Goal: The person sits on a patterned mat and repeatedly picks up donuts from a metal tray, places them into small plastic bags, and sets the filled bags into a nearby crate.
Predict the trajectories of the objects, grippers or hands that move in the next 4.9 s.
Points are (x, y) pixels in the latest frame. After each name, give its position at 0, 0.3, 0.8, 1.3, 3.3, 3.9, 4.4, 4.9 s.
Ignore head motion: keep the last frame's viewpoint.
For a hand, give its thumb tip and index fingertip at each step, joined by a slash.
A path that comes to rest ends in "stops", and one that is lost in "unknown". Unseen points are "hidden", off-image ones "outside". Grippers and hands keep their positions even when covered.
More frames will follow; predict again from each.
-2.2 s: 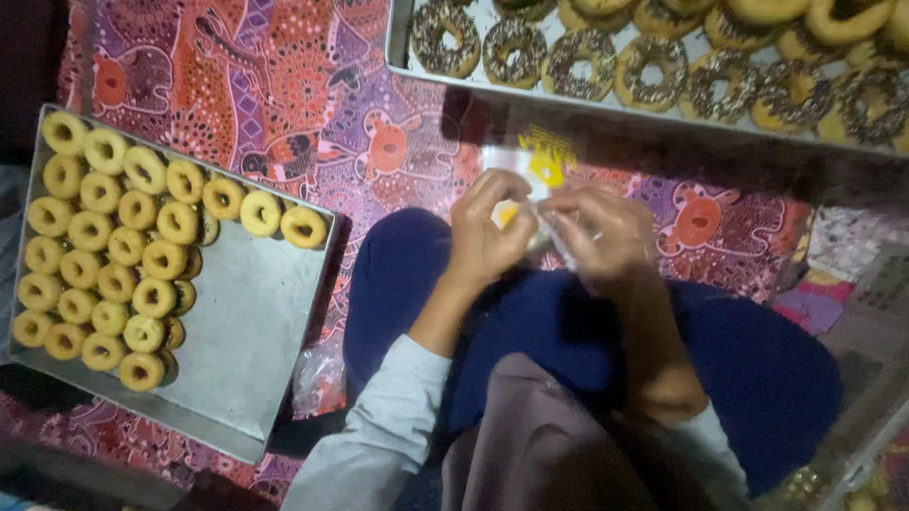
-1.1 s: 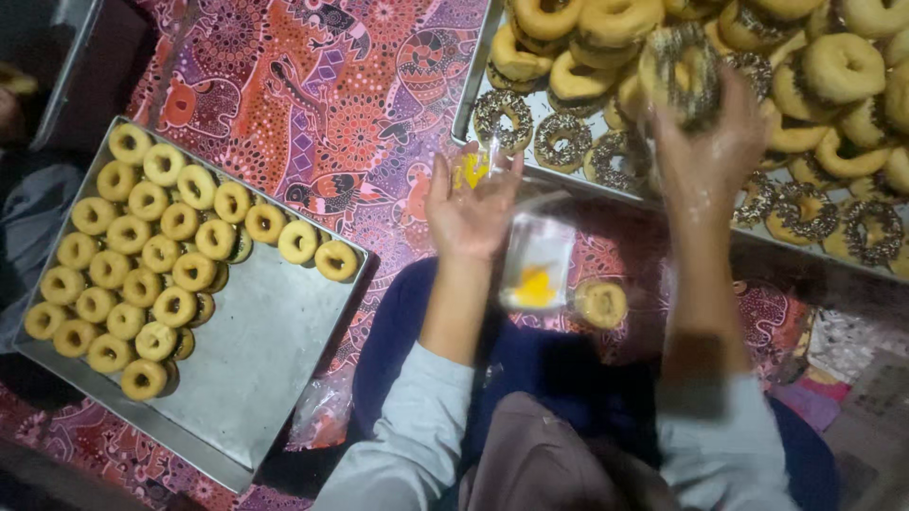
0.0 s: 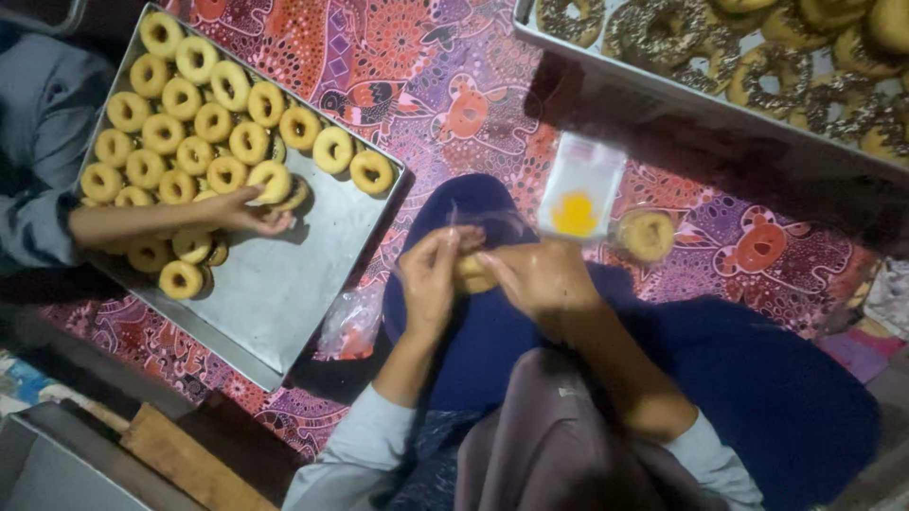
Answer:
clear plastic bag with yellow logo: (474, 258) (482, 265) (480, 237) (494, 274) (742, 318) hidden hidden hidden
chocolate sprinkle donut: (474, 271) (482, 269) (480, 241) (496, 285) (744, 316) hidden hidden hidden
clear plastic bag with yellow logo: hidden hidden hidden hidden hidden (594, 185) (638, 181) (613, 171)
left hand: (454, 235)/(473, 232) (468, 243)/(474, 229) (446, 230)/(457, 216) (463, 249)/(470, 245) (616, 207)/(606, 200) (603, 200)/(594, 178) (627, 163)/(633, 120) (597, 158)/(601, 142)
right hand: (488, 262)/(485, 261) (477, 255)/(463, 224) (536, 238)/(536, 215) (516, 235)/(494, 235) (772, 332)/(765, 317) outside (675, 215)/(689, 175) (625, 179)/(677, 116)

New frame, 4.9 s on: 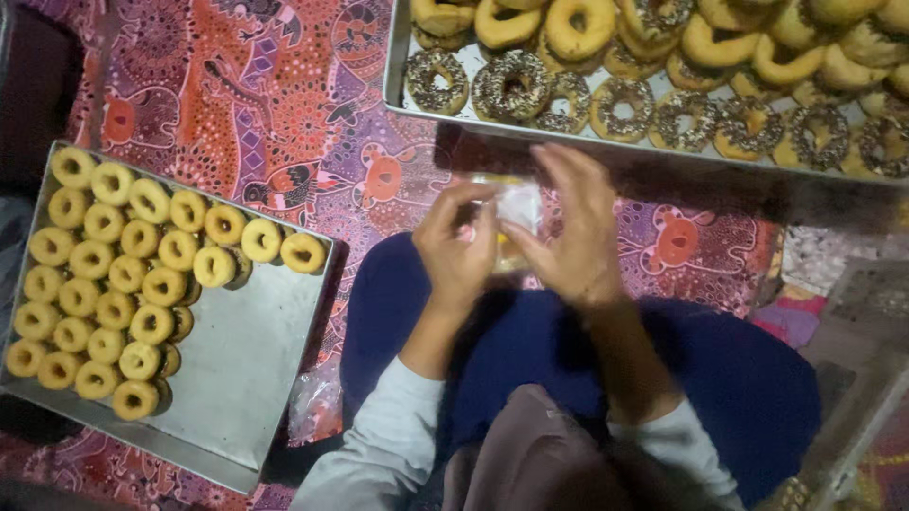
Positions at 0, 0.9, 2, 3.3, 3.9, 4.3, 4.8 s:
clear plastic bag with yellow logo: (504, 213) (488, 178) (439, 156) (402, 301) (394, 265) (404, 295) (413, 282)
chocolate sprinkle donut: (511, 85) (511, 85) (447, 157) (410, 299) (396, 268) (406, 301) (416, 288)
left hand: (488, 204)/(486, 190) (509, 227)/(468, 190) (449, 173)/(468, 137) (395, 283)/(397, 272) (388, 281)/(357, 256) (374, 285)/(393, 274) (385, 289)/(389, 300)
right hand: (517, 218)/(542, 156) (505, 226)/(505, 187) (455, 182)/(473, 135) (425, 291)/(413, 273) (438, 295)/(432, 270) (434, 288)/(422, 277) (452, 282)/(455, 282)

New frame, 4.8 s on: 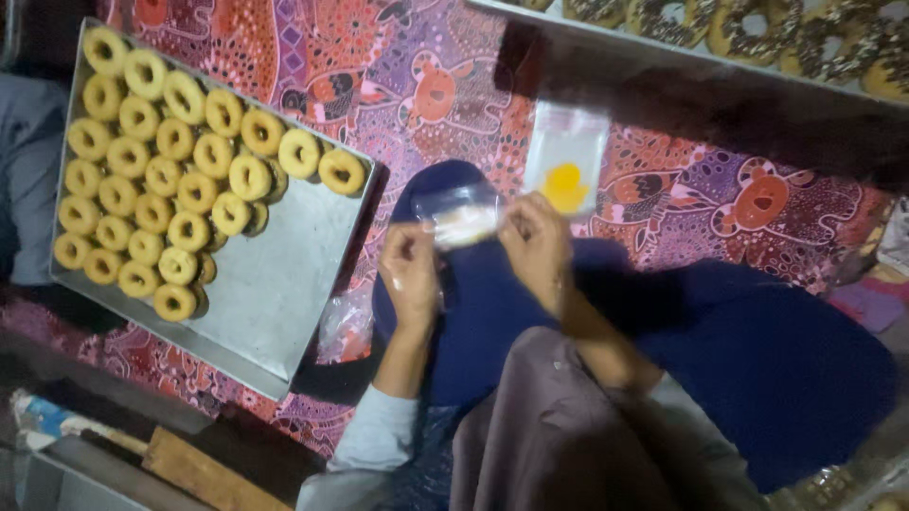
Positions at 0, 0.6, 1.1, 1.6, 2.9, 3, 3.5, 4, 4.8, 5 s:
clear plastic bag with yellow logo: (462, 217) hidden hidden hidden (656, 227) (656, 227) (656, 227) (656, 227) hidden hidden
chocolate sprinkle donut: (463, 224) hidden hidden hidden (659, 226) (659, 226) (659, 226) (659, 226) hidden hidden
clear plastic bag with yellow logo: (565, 160) (578, 147) (609, 147) (496, 99) (460, 253) (455, 257) (454, 245) (475, 227) (680, 208) hidden
chocolate sprinkle donut: hidden hidden hidden hidden (473, 248) (468, 249) (470, 238) (478, 224) (668, 212) (683, 217)
left hand: (428, 220)/(431, 233) (563, 151)/(567, 138) (584, 123)/(582, 100) (479, 66)/(472, 56) (440, 218)/(454, 213) (443, 220)/(453, 213) (442, 220)/(447, 208) (444, 225)/(450, 222) (616, 103)/(627, 84) (602, 97)/(607, 92)
right hand: (503, 221)/(506, 222) (651, 162)/(680, 144) (617, 167)/(625, 147) outside/(639, 14) (471, 236)/(474, 225) (470, 256)/(470, 247) (510, 202)/(509, 172) (507, 213)/(499, 207) (694, 192)/(728, 171) (648, 133)/(670, 125)

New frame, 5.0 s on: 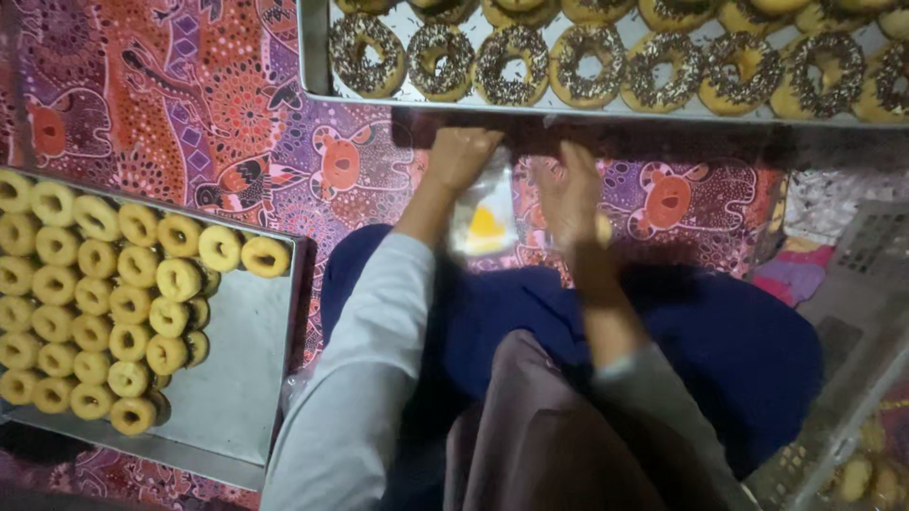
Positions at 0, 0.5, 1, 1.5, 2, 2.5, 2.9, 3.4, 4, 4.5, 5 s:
clear plastic bag with yellow logo: (486, 206) (487, 207) (508, 240) (561, 193) (450, 100) (449, 128) (410, 238) (371, 343) (388, 339) (373, 338) (384, 326)
chocolate sprinkle donut: outside outside outside outside outside (470, 142) (405, 212) (374, 354) (391, 345) (373, 350) (383, 336)
left hand: (495, 143)/(498, 138) (473, 171)/(471, 165) (501, 229)/(500, 216) (542, 221)/(527, 191) (377, 65)/(406, 55) (375, 103)/(407, 54) (481, 298)/(446, 246) (360, 296)/(372, 288) (378, 301)/(384, 289) (367, 317)/(371, 310) (333, 315)/(355, 298)
right hand: (538, 171)/(557, 159) (519, 185)/(516, 162) (546, 239)/(538, 229) (548, 211)/(548, 159) outside (471, 180)/(498, 112) (459, 248)/(456, 185) (381, 331)/(377, 320) (441, 262)/(432, 232) (430, 261)/(424, 233) (425, 298)/(411, 287)

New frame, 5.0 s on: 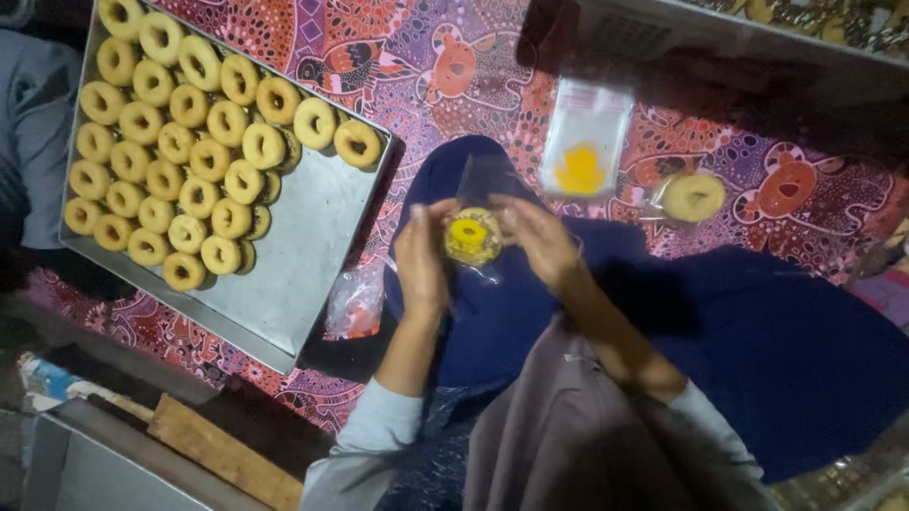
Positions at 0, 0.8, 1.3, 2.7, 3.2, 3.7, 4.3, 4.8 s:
clear plastic bag with yellow logo: (476, 227) (608, 219) (682, 191) hidden hidden hidden hidden hidden
chocolate sprinkle donut: (473, 236) (622, 219) (701, 192) hidden hidden hidden hidden hidden
clear plastic bag with yellow logo: (587, 142) (587, 142) (587, 142) (647, 174) (706, 112) (549, 32) (566, 69) (553, 118)
chocolate sprinkle donut: hidden hidden hidden hidden hidden outside (592, 82) (557, 106)
left hand: (424, 205)/(445, 197) (575, 234)/(574, 225) (662, 190)/(650, 170) (653, 198)/(671, 160) (661, 182)/(670, 152) (491, 7)/outside (481, 25)/outside (576, 210)/(535, 133)
right hand: (510, 218)/(494, 206) (637, 223)/(640, 200) (692, 185)/(730, 163) (668, 172)/(664, 159) (671, 170)/(683, 126) outside (580, 143)/(637, 53) (585, 154)/(601, 101)

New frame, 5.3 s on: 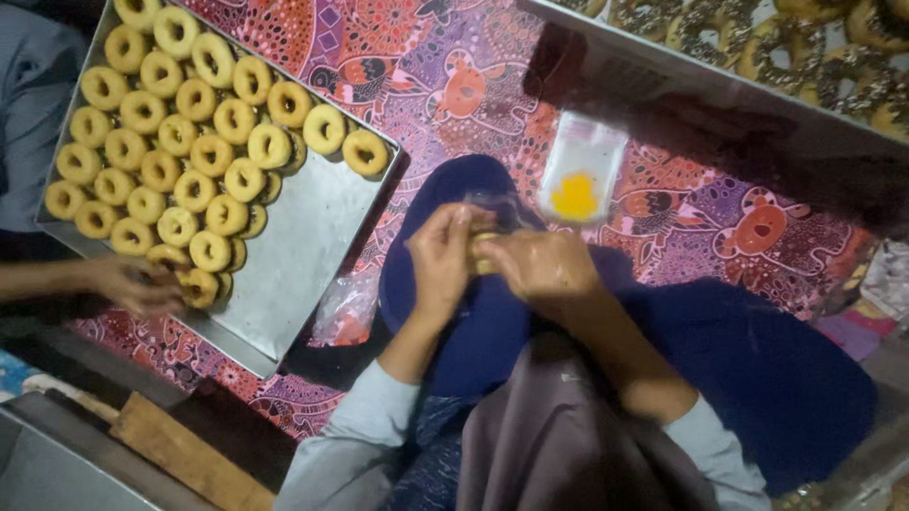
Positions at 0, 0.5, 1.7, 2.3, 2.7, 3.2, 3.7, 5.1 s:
clear plastic bag with yellow logo: (484, 241) (507, 244) (518, 225) (616, 194) hidden hidden hidden (676, 193)
chocolate sprinkle donut: (484, 251) (507, 248) (520, 231) (618, 194) hidden hidden hidden (679, 193)
clear plastic bag with yellow logo: (582, 170) (582, 170) (582, 170) (582, 170) (583, 154) (623, 165) (523, 48) (505, 206)
left hand: (462, 213)/(480, 215) (491, 226)/(496, 209) (485, 206)/(487, 206) (588, 195)/(588, 182) (592, 173)/(598, 156) (628, 146)/(637, 130) (498, 20)/(495, 13) (479, 193)/(489, 188)
right hand: (494, 249)/(495, 243) (523, 198)/(512, 168) (558, 207)/(544, 206) (632, 191)/(630, 187) (653, 159)/(682, 143) (660, 161)/(659, 137) (631, 8)/outside (523, 205)/(519, 188)

